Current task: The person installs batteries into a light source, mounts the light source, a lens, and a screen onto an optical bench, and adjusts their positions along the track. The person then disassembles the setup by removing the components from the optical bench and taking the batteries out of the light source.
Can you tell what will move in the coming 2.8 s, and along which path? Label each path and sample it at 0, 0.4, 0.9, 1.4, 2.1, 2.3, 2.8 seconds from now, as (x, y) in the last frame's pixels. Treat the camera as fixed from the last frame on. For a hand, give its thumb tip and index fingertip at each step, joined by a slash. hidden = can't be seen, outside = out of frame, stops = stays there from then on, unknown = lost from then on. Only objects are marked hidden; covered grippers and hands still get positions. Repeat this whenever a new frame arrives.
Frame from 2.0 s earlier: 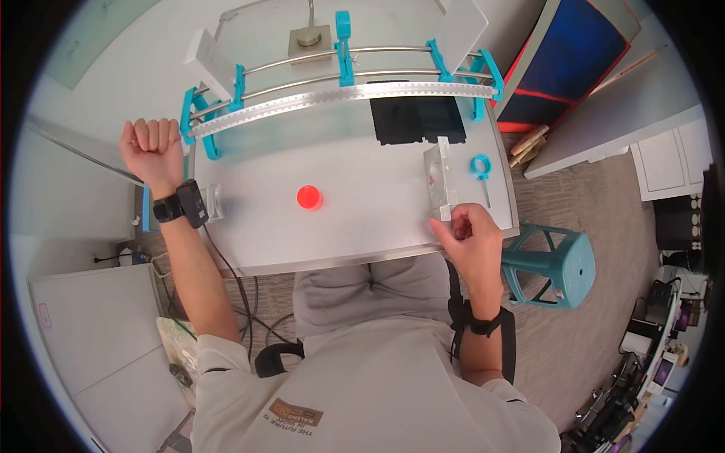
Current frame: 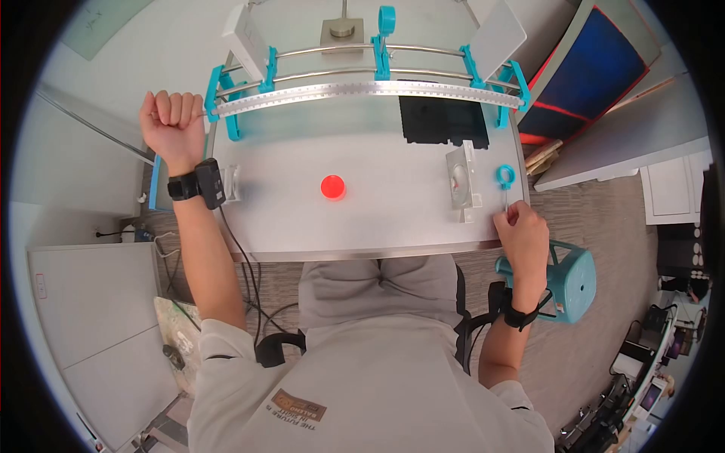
teal ring lens with metal stem: (505, 176) (508, 171) (470, 182) (415, 184) (410, 186) stops
right hand: (504, 214)/(511, 220) (516, 206)/(514, 217) (482, 237)/(463, 258) (423, 225)/(413, 243) (415, 226)/(405, 245) stops

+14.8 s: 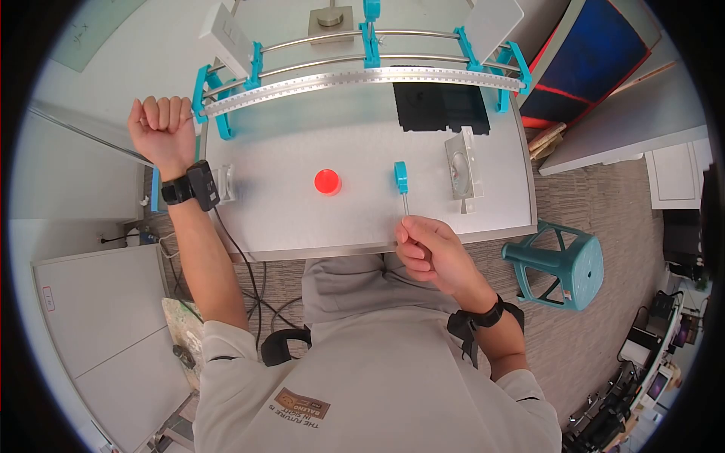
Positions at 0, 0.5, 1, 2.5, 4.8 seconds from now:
teal ring lens with metal stem: (401, 177) hidden hidden (534, 150) (512, 161)
clear plastic stand with round lens: (461, 170) (461, 170) (461, 170) (461, 170) (477, 177)

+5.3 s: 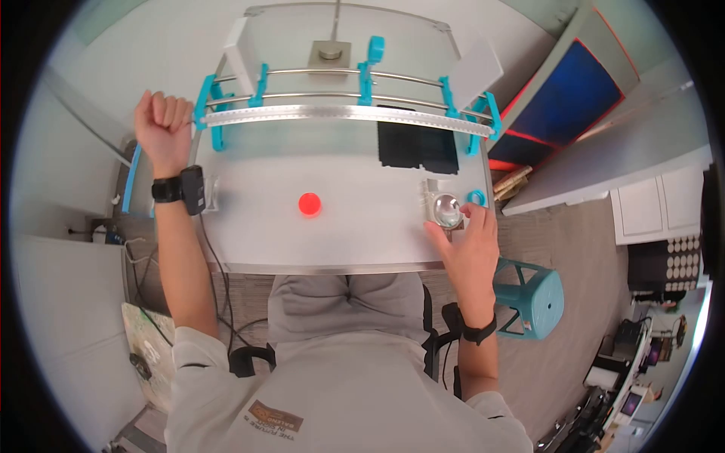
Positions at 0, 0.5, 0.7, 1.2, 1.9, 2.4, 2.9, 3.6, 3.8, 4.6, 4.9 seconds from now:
small round red container: (309, 204) (308, 206) (320, 241) (453, 209) (451, 209) stops
right hand: (430, 224)/(462, 214) (309, 229)/(306, 193) (325, 250)/(322, 225) (447, 222)/(460, 199) (448, 222)/(455, 200) (460, 219)/(473, 188) (401, 102)/(398, 97) (382, 85)/(379, 81) (382, 87)/(379, 79) (375, 81)/(376, 89) (376, 85)/(375, 85)

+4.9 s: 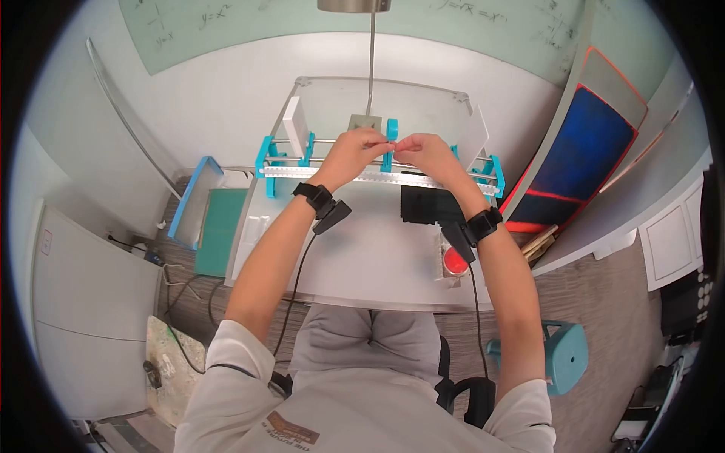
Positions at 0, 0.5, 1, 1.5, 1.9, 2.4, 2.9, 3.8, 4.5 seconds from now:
teal ring lens with metal stem: (392, 129) (377, 111) (398, 209) (378, 244) stops
thin white screen plate: (473, 137) (473, 137) (473, 137) (473, 137) (473, 137) (473, 137) (473, 136) (411, 254) (412, 254)
left hand: (390, 148)/(385, 148) (383, 138)/(387, 136) (374, 206)/(376, 213) (360, 199)/(363, 210) (361, 201)/(364, 210) (360, 202)/(364, 210) (356, 200)/(361, 168) (361, 205)/(367, 206) (369, 249)/(385, 228)
right hand: (397, 154)/(397, 154) (404, 147)/(409, 132) (392, 220)/(407, 202) (372, 251)/(394, 241) (371, 252)/(395, 241) (454, 187)/(480, 196) (480, 138)/(491, 154) (427, 236)/(441, 237) (403, 296)/(410, 263)

